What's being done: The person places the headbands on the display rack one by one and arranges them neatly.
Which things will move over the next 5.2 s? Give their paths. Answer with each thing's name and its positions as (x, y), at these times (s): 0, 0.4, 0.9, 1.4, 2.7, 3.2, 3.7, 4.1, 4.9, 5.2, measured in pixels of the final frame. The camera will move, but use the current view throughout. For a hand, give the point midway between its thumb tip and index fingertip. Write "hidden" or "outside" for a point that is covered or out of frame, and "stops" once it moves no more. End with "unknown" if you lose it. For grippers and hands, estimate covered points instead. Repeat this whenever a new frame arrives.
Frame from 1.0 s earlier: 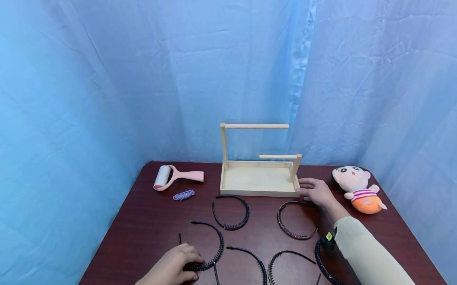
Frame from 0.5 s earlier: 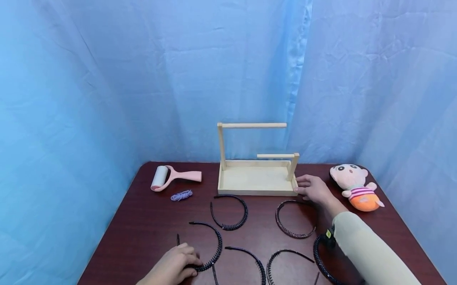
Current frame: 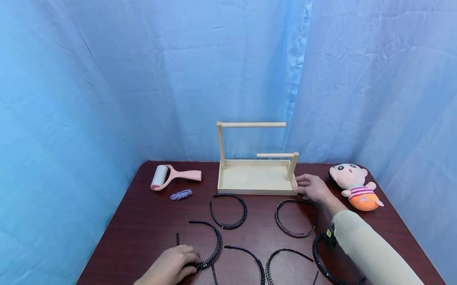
black toothed headband: (216, 253) (213, 243) (224, 208) (233, 163) (282, 152) (289, 155) (292, 154) (293, 158) stops
left hand: (203, 265) (200, 259) (217, 227) (235, 187) (286, 163) (294, 165) (296, 166) (290, 166) (235, 192) (234, 209)

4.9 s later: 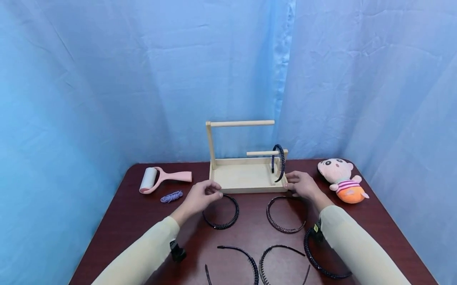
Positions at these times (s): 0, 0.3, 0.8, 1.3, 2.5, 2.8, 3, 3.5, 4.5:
black toothed headband: (233, 220) (233, 220) (233, 220) (233, 221) (229, 200) (227, 180) (229, 169) (237, 151) (267, 153)
left hand: (226, 191) (226, 209) (225, 217) (226, 224) (223, 214) (225, 199) (229, 188) (240, 168) (270, 159)

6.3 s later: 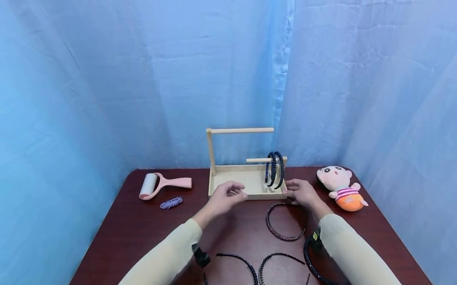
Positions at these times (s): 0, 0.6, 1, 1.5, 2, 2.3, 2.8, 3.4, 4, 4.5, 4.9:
black toothed headband: (256, 281) (256, 281) (256, 281) (256, 281) (256, 281) outside (256, 283) (254, 277) (246, 252) (239, 208) (237, 167)
left hand: (250, 191) (238, 249) (239, 283) outside outside outside outside outside (229, 267) (232, 228) (235, 191)

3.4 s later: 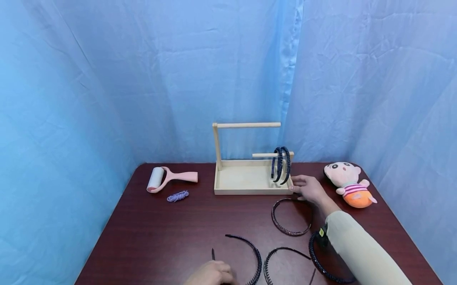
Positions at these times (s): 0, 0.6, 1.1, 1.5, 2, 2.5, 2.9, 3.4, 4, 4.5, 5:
black toothed headband: (258, 271) (251, 246) (245, 203) (243, 162) (252, 149) (266, 150) (272, 155) (274, 157) stops
left hand: outside (235, 260) (237, 222) (240, 186) (255, 167) (270, 163) (274, 166) (277, 167) (278, 166) (264, 167) (229, 169)

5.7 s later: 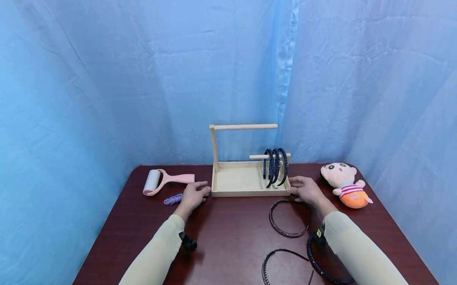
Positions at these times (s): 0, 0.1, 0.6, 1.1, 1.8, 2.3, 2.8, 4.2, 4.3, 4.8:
thick black toothed headband: (311, 258) (311, 258) (311, 258) (311, 258) (311, 258) (311, 258) (312, 257) (311, 231) (312, 228) (325, 214)
right hand: (290, 183) (290, 183) (289, 184) (290, 183) (310, 208) (332, 253) (335, 271) (330, 256) (330, 253) (337, 236)

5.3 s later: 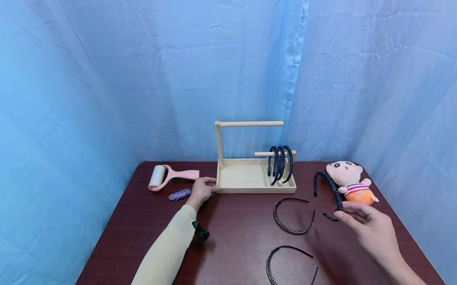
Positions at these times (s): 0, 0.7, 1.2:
thick black toothed headband: (332, 184) (316, 127) (296, 120)
right hand: (340, 207) (321, 151) (300, 137)

